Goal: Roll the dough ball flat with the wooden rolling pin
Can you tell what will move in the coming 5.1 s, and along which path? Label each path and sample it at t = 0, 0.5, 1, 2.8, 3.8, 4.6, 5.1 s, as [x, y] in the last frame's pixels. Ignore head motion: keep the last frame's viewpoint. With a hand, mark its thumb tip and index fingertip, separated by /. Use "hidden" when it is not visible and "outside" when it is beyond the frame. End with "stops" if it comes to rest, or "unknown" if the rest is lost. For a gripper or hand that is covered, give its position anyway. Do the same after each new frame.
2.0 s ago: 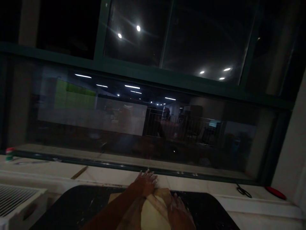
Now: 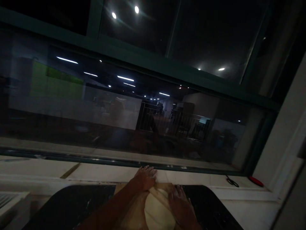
wooden rolling pin: [162, 197] [152, 219] outside [163, 217] [189, 210] [187, 204] [184, 207]
flat round of dough: [159, 210] [159, 210] [159, 210] [159, 210] outside outside outside
left hand: [153, 180]/[157, 173] [139, 205]/[144, 194] outside outside/[132, 216] outside/[165, 224] outside/[166, 211] outside/[164, 227]

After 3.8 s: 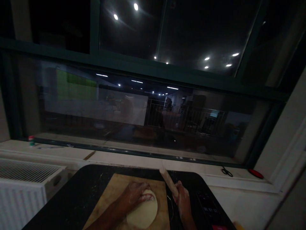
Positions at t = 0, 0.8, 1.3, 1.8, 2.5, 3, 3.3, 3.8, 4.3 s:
wooden rolling pin: [171, 185] [171, 181] [168, 183] [164, 185] [145, 199] [147, 217] [147, 219] [142, 198] [149, 201]
flat round of dough: [143, 210] [143, 210] [141, 214] [136, 200] stops
left hand: [152, 196]/[151, 192] [149, 196]/[152, 183] [151, 199]/[150, 193] [134, 161]/[140, 163] [133, 190]/[136, 178] [136, 229]/[141, 209] [135, 229]/[141, 210] [129, 198]/[132, 187] [137, 203]/[140, 192]

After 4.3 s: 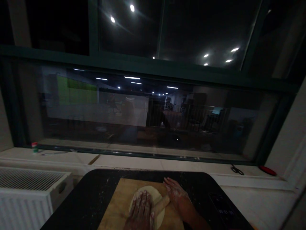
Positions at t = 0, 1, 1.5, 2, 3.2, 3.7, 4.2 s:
wooden rolling pin: [159, 206] [149, 195] [155, 199] [162, 209] [162, 208] [157, 199] [154, 191]
left hand: [147, 209]/[150, 197] [134, 205]/[142, 192] [140, 206]/[149, 191] [148, 220]/[158, 207] [149, 217]/[153, 201] unknown
right hand: [168, 190]/[163, 183] [156, 175]/[157, 178] [162, 183]/[157, 181] [174, 205]/[169, 193] [174, 213]/[171, 200] unknown

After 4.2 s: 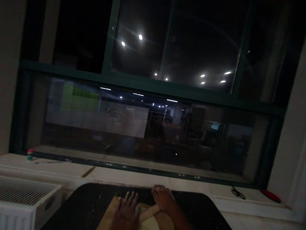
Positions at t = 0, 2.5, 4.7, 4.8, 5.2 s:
wooden rolling pin: [148, 213] [152, 222] outside outside [154, 216]
left hand: [135, 211]/[140, 204] [143, 210]/[146, 198] outside outside/[148, 229] [146, 208]/[150, 202]
right hand: [154, 190]/[152, 189] [159, 204]/[156, 198] unknown

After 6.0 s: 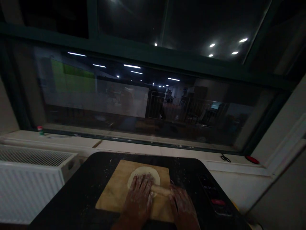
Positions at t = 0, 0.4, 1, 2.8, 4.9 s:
wooden rolling pin: [160, 190] [145, 194] [141, 182] [134, 198] hidden
left hand: [149, 194]/[154, 181] [136, 199]/[140, 189] [137, 165]/[140, 158] [123, 196]/[130, 180] unknown
right hand: [170, 200]/[169, 188] [157, 192]/[156, 185] [153, 177]/[151, 168] unknown

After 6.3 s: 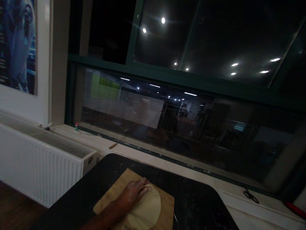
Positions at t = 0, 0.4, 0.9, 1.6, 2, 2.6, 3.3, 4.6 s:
wooden rolling pin: hidden hidden hidden [146, 212] [151, 211] [153, 209] [155, 216] hidden
flat round of dough: [143, 207] [150, 197] [139, 202] [143, 203] [145, 203] [145, 203] [145, 203] hidden
left hand: [148, 188]/[149, 187] [159, 180]/[160, 178] [149, 172]/[150, 172] [142, 188]/[147, 181] [142, 198]/[146, 186] [144, 203]/[146, 187] [143, 208]/[148, 194] [124, 169]/[130, 159]

